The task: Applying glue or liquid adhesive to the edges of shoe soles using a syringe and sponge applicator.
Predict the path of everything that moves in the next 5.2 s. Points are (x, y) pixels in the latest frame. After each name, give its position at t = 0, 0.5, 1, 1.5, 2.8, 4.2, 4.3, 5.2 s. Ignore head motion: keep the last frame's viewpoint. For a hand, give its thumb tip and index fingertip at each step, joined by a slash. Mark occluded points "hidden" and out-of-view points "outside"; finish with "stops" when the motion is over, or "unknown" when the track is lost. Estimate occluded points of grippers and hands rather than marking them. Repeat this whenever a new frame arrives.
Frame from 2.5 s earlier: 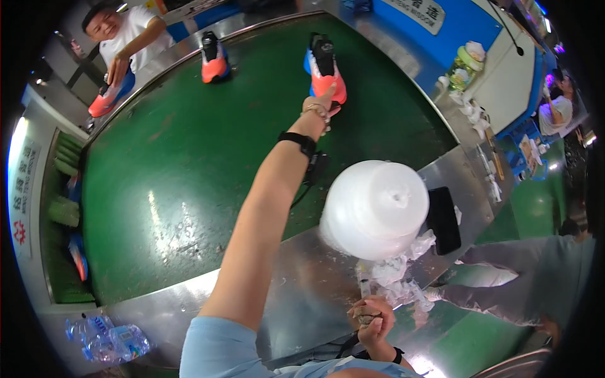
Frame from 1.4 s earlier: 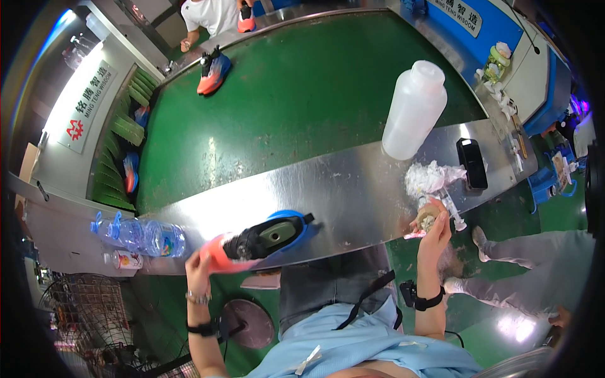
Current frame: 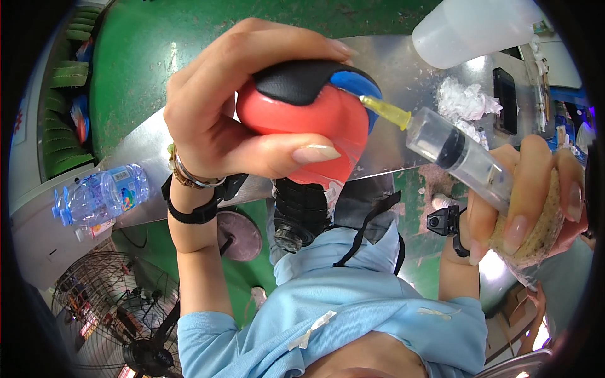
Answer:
coral and blue sneaker: (307, 132) (284, 129) (248, 124) (237, 137) (245, 124) (268, 166) (266, 166) (291, 155)
glue syringe with tan sponge: (482, 175) (445, 153) (390, 148) (364, 161) (366, 154) (349, 175) (347, 176) (400, 232)
left hand: (332, 182)/(315, 34) (265, 132)/(257, 14) (162, 77)/(164, 43) (133, 88)/(144, 52) (154, 102)/(168, 101) (274, 241)/(274, 209) (275, 243)/(278, 211) (322, 220)/(340, 177)
right hand: (568, 246)/(556, 208) (541, 179)/(519, 167) (496, 156)/(430, 147) (448, 154)/(385, 158) (414, 153)/(377, 145) (400, 170)/(357, 163) (398, 173)/(355, 163) (483, 262)/(420, 234)

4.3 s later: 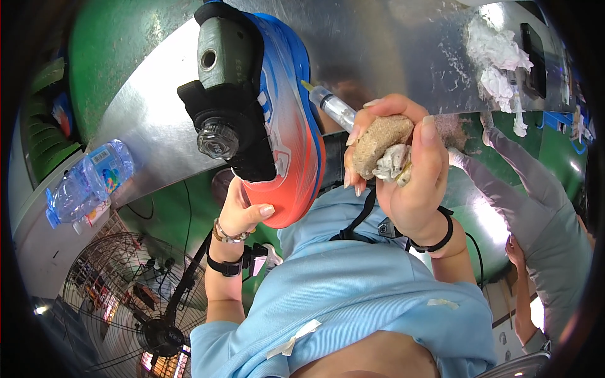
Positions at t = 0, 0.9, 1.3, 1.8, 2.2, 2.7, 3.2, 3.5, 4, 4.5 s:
coral and blue sneaker: (257, 118) (282, 104) (294, 87) (308, 74) (304, 49) (296, 16) outside outside (82, 33) (86, 38)
glue syringe with tan sponge: (357, 125) (434, 210) (461, 214) (473, 205) (471, 191) (465, 176) (482, 168) (521, 135) (494, 105) (515, 109)
left hand: (270, 210)/(273, 170) (324, 183)/(347, 126) (345, 153)/(368, 106) (364, 118)/(395, 71) (387, 54)/(401, 33) (351, 11)/(388, 21) outside/(376, 6) (162, 7)/outside (95, 34)/(103, 27) unknown
right hand: (433, 123)/(368, 106) (534, 268)/(462, 216) (537, 295)/(504, 249) (533, 306)/(515, 250) (518, 327)/(499, 260) (514, 298)/(494, 238) (508, 287)/(496, 218) (541, 175)/(532, 134) (502, 118)/(500, 91) (526, 153)/(511, 111)

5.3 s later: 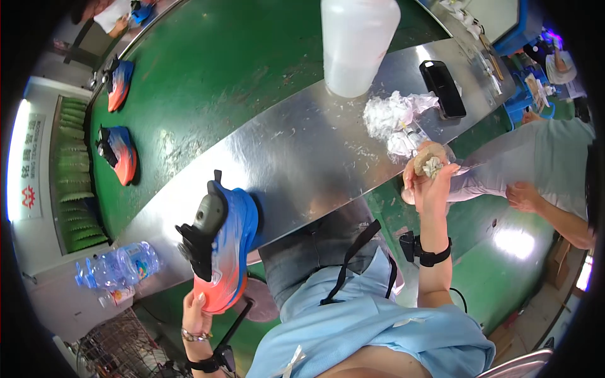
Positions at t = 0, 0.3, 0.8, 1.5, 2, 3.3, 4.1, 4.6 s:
coral and blue sneaker: (222, 246) (204, 242) (223, 211) (224, 199) (206, 192) (222, 209) (232, 224) (241, 232)
glue syringe with tan sponge: (426, 159) (426, 158) (346, 214) (318, 202) (303, 204) (313, 218) (288, 209) (289, 226)
left hand: (199, 290)/(213, 281) (165, 234)/(155, 216) (244, 220)/(220, 149) (224, 220)/(205, 141) (179, 188)/(168, 138) (146, 186)/(154, 174) (217, 279)/(218, 266) (267, 288)/(270, 272)
right hand: (463, 166)/(417, 150) (454, 162)/(425, 141) (492, 280)/(363, 238) (405, 232)/(339, 221) (364, 210)/(321, 211) (347, 215)/(323, 224) (313, 198)/(292, 208) (316, 212)/(294, 225)

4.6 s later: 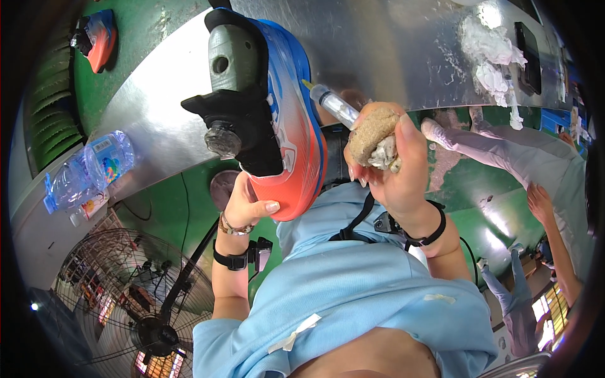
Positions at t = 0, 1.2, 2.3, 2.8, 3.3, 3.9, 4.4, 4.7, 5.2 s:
coral and blue sneaker: (265, 113) (289, 107) (314, 72) (302, 32) (300, 27) outside (107, 30) (102, 27) (102, 27)
glue syringe with tan sponge: (352, 118) (433, 188) (466, 181) (458, 161) (439, 167) (497, 103) (487, 98) (492, 93) (480, 83)
left hand: (276, 204)/(282, 179) (345, 173)/(353, 121) (380, 99)/(390, 60) (376, 46)/(384, 38) (357, 30)/(387, 36) (156, 3)/outside (108, 58)/(108, 60) (164, 51)/(168, 38) (238, 136)/(219, 93)
right hand: (408, 111)/(356, 120) (493, 224)/(440, 204) (520, 249)/(474, 203) (482, 274)/(448, 193) (444, 258)/(432, 195) (505, 135)/(495, 110) (487, 113)/(483, 98) (501, 98)/(493, 89) (480, 90)/(480, 80)

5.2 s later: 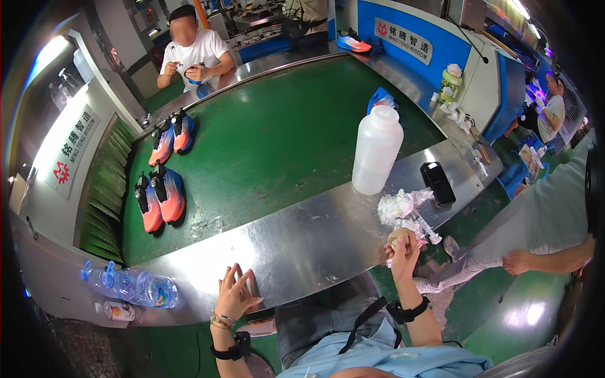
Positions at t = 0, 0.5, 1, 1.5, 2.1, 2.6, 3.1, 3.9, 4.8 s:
coral and blue sneaker: (382, 99) (382, 99) (382, 99) (382, 99) (382, 99) (382, 99) (377, 109) (260, 308) (276, 266)
glue syringe with tan sponge: (398, 234) (389, 233) (384, 236) (378, 239) (378, 238) (405, 234) (407, 241) (405, 236) (357, 271)
left hand: (259, 303)/(249, 275) (258, 301)/(248, 276) (258, 286)/(253, 272) (259, 283)/(253, 267) (256, 282)/(252, 267) (329, 143)/(326, 131) (365, 122)/(349, 110) (206, 324)/(208, 318) (296, 276)/(282, 238)
right hand: (398, 239)/(398, 232) (379, 245)/(387, 234) (371, 249)/(384, 234) (364, 254)/(375, 238) (362, 256)/(374, 237) (399, 259)/(403, 235) (401, 268)/(403, 243) (409, 240)/(405, 232) (419, 281)/(365, 279)

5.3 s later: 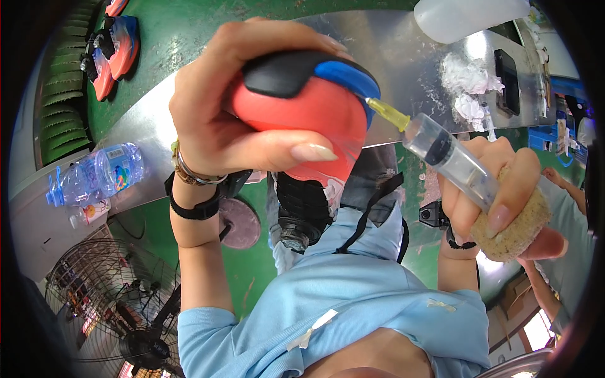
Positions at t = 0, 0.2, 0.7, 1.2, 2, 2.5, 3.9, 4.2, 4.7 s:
coral and blue sneaker: (304, 128) (313, 67) (283, 87) (265, 115) (257, 128) (256, 129) (283, 152) (297, 150) (315, 136)
glue syringe with tan sponge: (468, 175) (440, 162) (376, 158) (368, 177) (379, 170) (359, 149) (378, 203) (407, 216) (433, 212)
left hand: (330, 192)/(309, 35) (284, 123)/(246, 15) (186, 73)/(190, 21) (147, 64)/(169, 30) (156, 83)/(174, 79) (169, 158)/(179, 155) (304, 227)/(322, 188) (328, 201)/(353, 160) (349, 173)/(375, 139)
right hand: (559, 266)/(499, 220) (534, 241)/(465, 202) (455, 199)/(384, 177) (423, 203)/(376, 190) (422, 183)/(383, 182) (392, 156)/(362, 157) (423, 211)/(382, 211) (476, 256)/(410, 229) (492, 264)/(444, 235)

